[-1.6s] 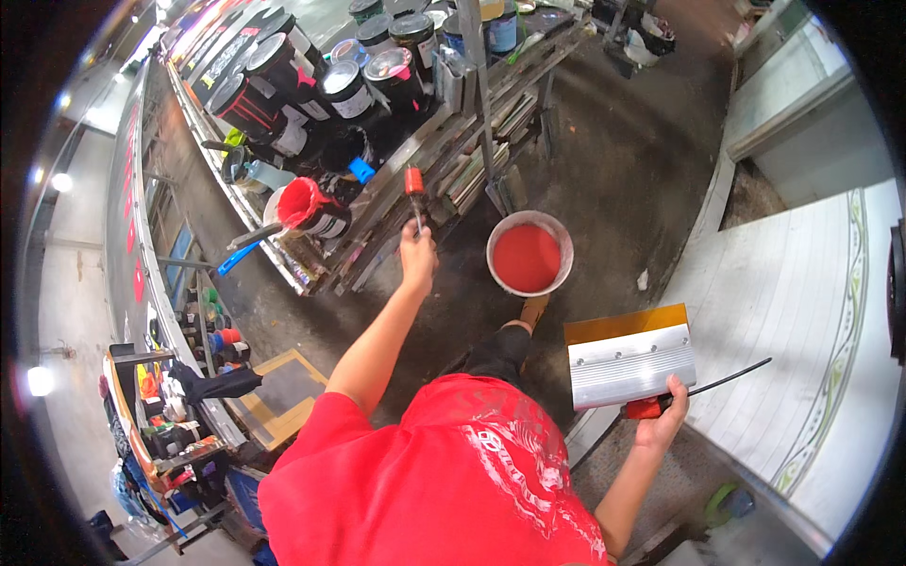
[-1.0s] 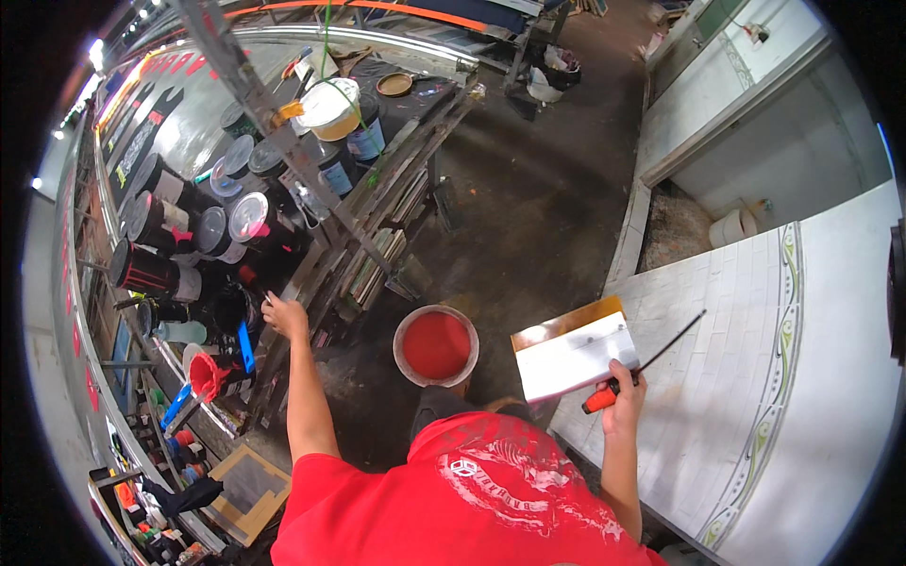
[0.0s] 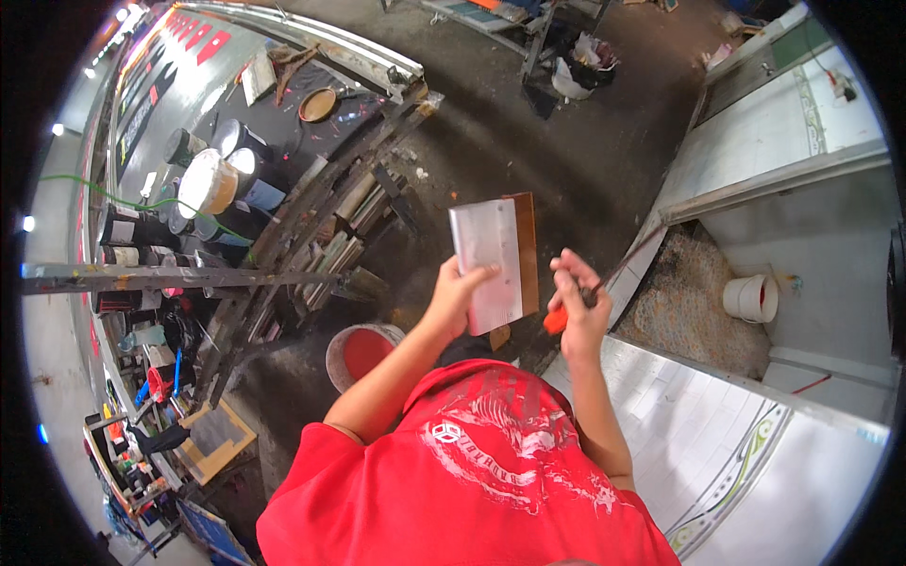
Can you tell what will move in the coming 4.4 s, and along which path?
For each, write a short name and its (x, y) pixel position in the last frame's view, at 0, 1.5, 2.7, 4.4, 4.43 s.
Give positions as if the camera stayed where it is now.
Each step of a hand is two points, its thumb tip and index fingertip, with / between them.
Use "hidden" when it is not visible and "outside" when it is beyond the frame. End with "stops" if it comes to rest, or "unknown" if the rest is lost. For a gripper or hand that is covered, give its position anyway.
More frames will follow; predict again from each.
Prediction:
aluminium squeegee with amber blade: (494, 262) (447, 75) (466, 65) outside outside
long screwdriver with detachable orange handle: (561, 318) (451, 51) (507, 32) (736, 55) (736, 51)
detachable metal screwdriver shaft: (633, 255) (435, 32) (468, 11) (700, 26) (702, 24)
left hand: (495, 270)/(494, 256) (456, 78)/(439, 83) (468, 63)/(458, 67) (683, 4)/outside (684, 2)/outside
right hand: (558, 278)/(564, 257) (450, 66)/(441, 55) (492, 30)/(487, 20) (728, 61)/(732, 43) (729, 57)/(733, 39)

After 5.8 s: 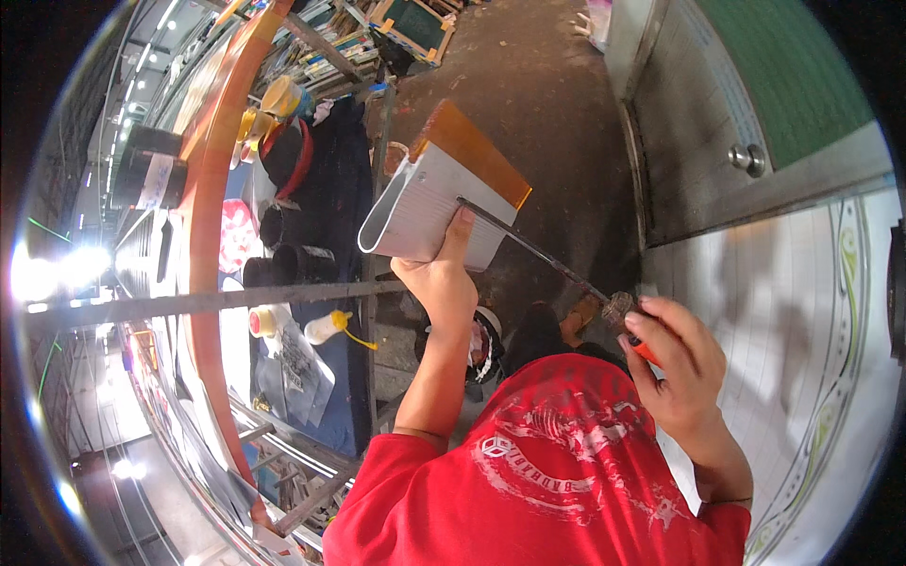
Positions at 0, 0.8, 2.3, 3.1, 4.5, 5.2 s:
aluminium squeegee with amber blade: (446, 191) outside outside outside stops
long screwdriver with detachable orange handle: (637, 333) (549, 3) outside outside outside outside
detachable metal screwdriver shaft: (534, 249) outside outside outside outside outside
left hand: (465, 213)/(441, 199) outside outside outside outside outside
right hand: (631, 346)/(638, 319) (537, 2)/outside outside outside outside outside

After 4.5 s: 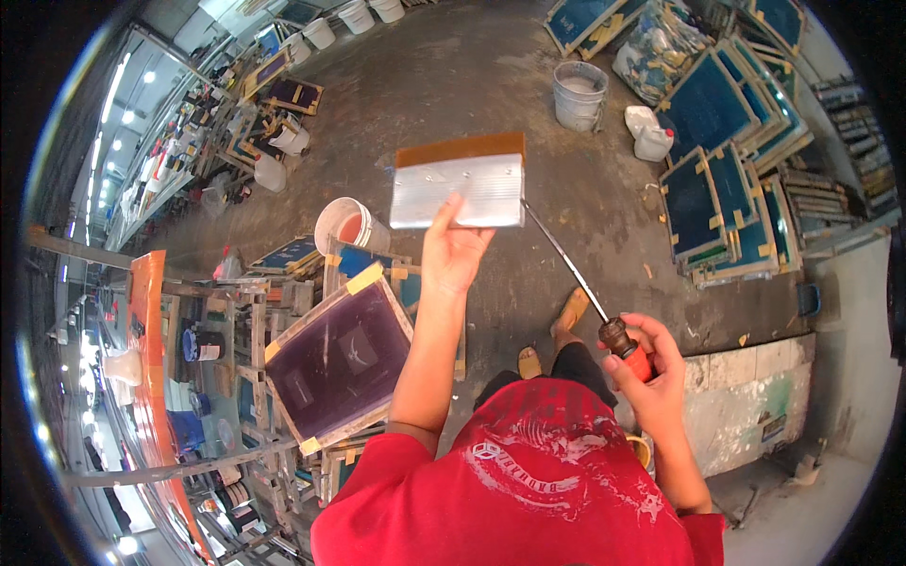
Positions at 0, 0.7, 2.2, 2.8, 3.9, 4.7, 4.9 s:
aluminium squeegee with amber blade: (459, 183) (465, 61) (377, 1) (357, 9) outside outside outside
long screwdriver with detachable orange handle: (627, 352) (592, 110) outside outside outside outside outside
detachable metal screwdriver shaft: (565, 259) (526, 76) outside (381, 1) outside hidden hidden
left hand: (457, 197)/(457, 182) (483, 70)/(458, 63) (387, 0)/(378, 3) (364, 6)/(358, 11) outside outside outside
right hand: (608, 362)/(622, 321) (584, 119)/(582, 87) outside outside outside outside outside

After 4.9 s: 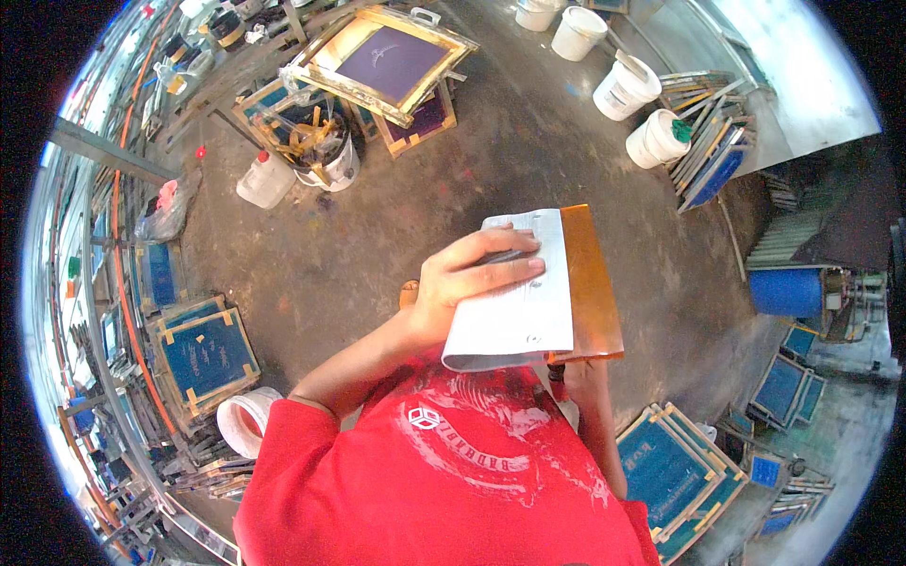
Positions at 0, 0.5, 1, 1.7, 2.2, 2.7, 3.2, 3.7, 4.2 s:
aluminium squeegee with amber blade: (535, 290) (519, 281) (516, 294) (545, 243) (545, 249) (533, 258) (525, 236) (472, 164) (443, 196)
long screwdriver with detachable orange handle: (556, 374) hidden hidden (561, 354) (549, 366) (543, 354) (536, 340) (528, 323) hidden
left hand: (519, 303)/(537, 268) (508, 296)/(521, 272) (508, 307)/(526, 280) (527, 266)/(538, 228) (526, 265)/(538, 229) (515, 275)/(528, 240) (506, 254)/(519, 221) (479, 201)/(476, 176) (462, 227)/(452, 207)
right hand: (552, 331)/(550, 329) (548, 311)/(545, 311) (548, 324)/(548, 322) (542, 270)/(544, 269) (542, 277)/(547, 273) (535, 277)/(538, 268) (534, 243)/(539, 233) (551, 201)/(545, 197) (487, 223)/(508, 214)

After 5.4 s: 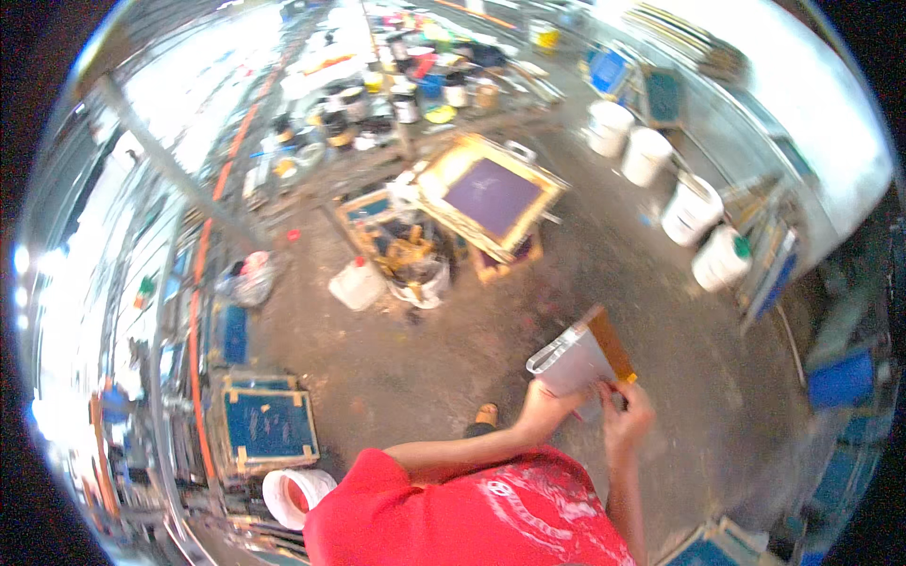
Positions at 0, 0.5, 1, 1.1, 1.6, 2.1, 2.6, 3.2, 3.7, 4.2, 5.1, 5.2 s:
aluminium squeegee with amber blade: (580, 357) (580, 355) (576, 352) (583, 341) (572, 317) (570, 316) (569, 317) (500, 334) (544, 406) (568, 415) (635, 312) (635, 313)
long screwdriver with detachable orange handle: hidden hidden (624, 414) (636, 412) (625, 398) (618, 404) (584, 406) (582, 382) stops
detachable metal screwdriver shaft: hidden hidden (658, 410) (675, 414) (663, 401) (656, 405) (654, 404) (666, 434) (662, 449) (675, 409) (713, 290) (716, 288)
small metal screw: hidden hidden (627, 387) (645, 386) (628, 372) (620, 376) (622, 378) (672, 405) (660, 426) (658, 398) (697, 294) (699, 292)
left hand: (584, 389)/(583, 373) (586, 387)/(584, 371) (576, 375)/(578, 356) (581, 364)/(583, 341) (575, 339)/(575, 317) (574, 346)/(573, 321) (575, 351)/(570, 323) (494, 348)/(490, 334) (524, 406)/(549, 386) (556, 406)/(576, 394) (616, 295)/(633, 277) (618, 297)/(635, 277)
right hand: (604, 389)/(613, 386) (603, 387)/(611, 383) (631, 393)/(635, 388) (643, 394)/(649, 388) (631, 380)/(637, 373) (623, 385)/(628, 378) (623, 386)/(629, 379) (673, 409)/(674, 404) (662, 429)/(665, 420) (661, 400)/(661, 379) (699, 298)/(695, 266) (701, 296)/(697, 264)

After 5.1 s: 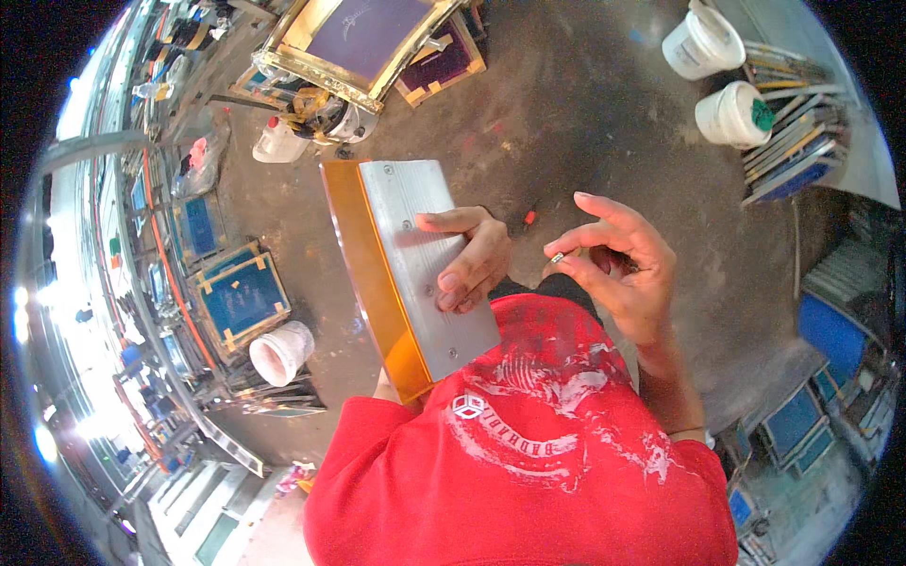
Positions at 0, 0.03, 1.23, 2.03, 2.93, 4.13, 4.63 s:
aluminium squeegee with amber blade: (411, 276) (409, 280) (530, 196) (527, 194) (552, 220) (484, 254) (482, 243)
left hand: (400, 233)/(408, 219) (401, 238)/(409, 223) (524, 221)/(534, 183) (543, 229)/(539, 187) (545, 234)/(559, 213) (486, 258)/(483, 258) (486, 246)/(480, 242)
right hand: (566, 262)/(579, 197) (571, 261)/(583, 194) (642, 206)/(643, 193) (648, 199)/(646, 180) (604, 230)/(602, 223) (557, 233)/(556, 231) (540, 234)/(538, 233)

